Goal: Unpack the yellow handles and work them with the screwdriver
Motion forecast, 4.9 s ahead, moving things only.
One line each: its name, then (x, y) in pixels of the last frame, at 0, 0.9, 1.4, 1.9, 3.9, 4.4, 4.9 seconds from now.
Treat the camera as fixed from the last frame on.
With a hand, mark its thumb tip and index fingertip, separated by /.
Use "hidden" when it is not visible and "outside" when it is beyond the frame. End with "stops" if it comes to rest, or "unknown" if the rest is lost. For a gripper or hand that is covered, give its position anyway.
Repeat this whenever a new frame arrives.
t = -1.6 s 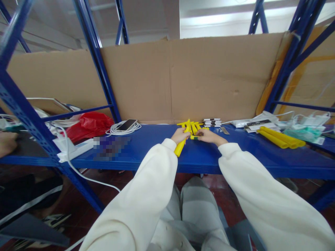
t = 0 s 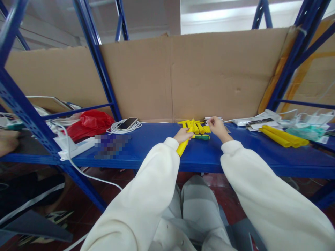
yellow plastic scraper handle: (186, 140) (186, 141) (185, 141) (185, 141) (180, 130) (179, 134) (179, 135)
left hand: (192, 136)/(192, 136) (192, 137)/(192, 137) (193, 137)/(192, 137) (192, 137)/(192, 137) (184, 123)/(180, 117) (183, 129)/(179, 121) (183, 129)/(180, 121)

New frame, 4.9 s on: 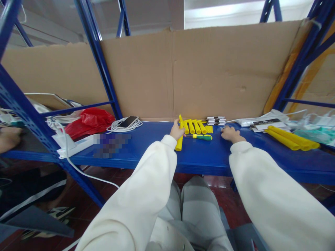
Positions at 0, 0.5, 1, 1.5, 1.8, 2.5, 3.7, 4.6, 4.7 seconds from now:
green and yellow screwdriver: (202, 137) (202, 137) (202, 137) (205, 132) (206, 125) stops
left hand: (185, 129)/(182, 120) (184, 130)/(182, 121) (184, 130)/(182, 121) (185, 130)/(183, 122) (186, 131)/(184, 122) (189, 131)/(186, 123) stops
right hand: (222, 133)/(219, 131) (223, 133)/(219, 132) (207, 130)/(206, 131) (205, 133)/(203, 130) (209, 128)/(207, 123) (208, 127)/(206, 123) (209, 131)/(208, 126) stops

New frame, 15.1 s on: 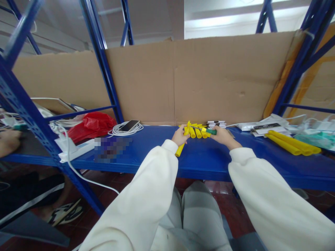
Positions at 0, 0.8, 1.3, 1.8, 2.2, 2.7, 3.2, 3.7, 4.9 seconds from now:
green and yellow screwdriver: (208, 130) (208, 131) (207, 132) (207, 133) (207, 133) (207, 133) (208, 133) (208, 133) (204, 142)
left hand: (189, 135)/(188, 127) (189, 136)/(189, 127) (189, 136)/(189, 127) (190, 136)/(189, 127) (189, 136)/(189, 127) (190, 136)/(189, 127) (190, 137)/(190, 127) (190, 136)/(189, 127) (196, 138)/(200, 128)
right hand: (211, 135)/(209, 132) (210, 136)/(208, 132) (210, 137)/(208, 135) (209, 137)/(208, 135) (210, 136)/(208, 135) (209, 137)/(207, 136) (209, 137)/(207, 137) (209, 137)/(207, 137) (203, 133)/(202, 132)

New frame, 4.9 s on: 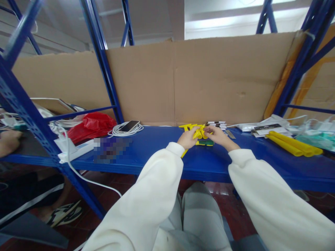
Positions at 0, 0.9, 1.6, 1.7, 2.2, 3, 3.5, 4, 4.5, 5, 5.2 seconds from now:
yellow plastic scraper handle: (191, 142) (192, 142) (188, 142) (188, 142) (189, 142) (190, 142) (218, 140) (220, 138) (199, 129) (190, 135) (191, 136)
left hand: (197, 139)/(200, 128) (197, 139)/(201, 129) (194, 136)/(195, 126) (194, 136)/(194, 126) (194, 136)/(194, 126) (196, 136)/(196, 124) (227, 135)/(225, 127) (225, 132)/(227, 131) (202, 131)/(210, 118) (191, 136)/(202, 127) (192, 138)/(202, 131)
right hand: (203, 134)/(202, 132) (202, 130)/(205, 132) (224, 132)/(222, 134) (227, 134)/(225, 135) (228, 137)/(227, 135) (232, 130)/(231, 130) (233, 127)/(232, 128) (234, 127)/(231, 126) (222, 138)/(220, 139) (226, 135)/(222, 132) (220, 131)/(216, 131)

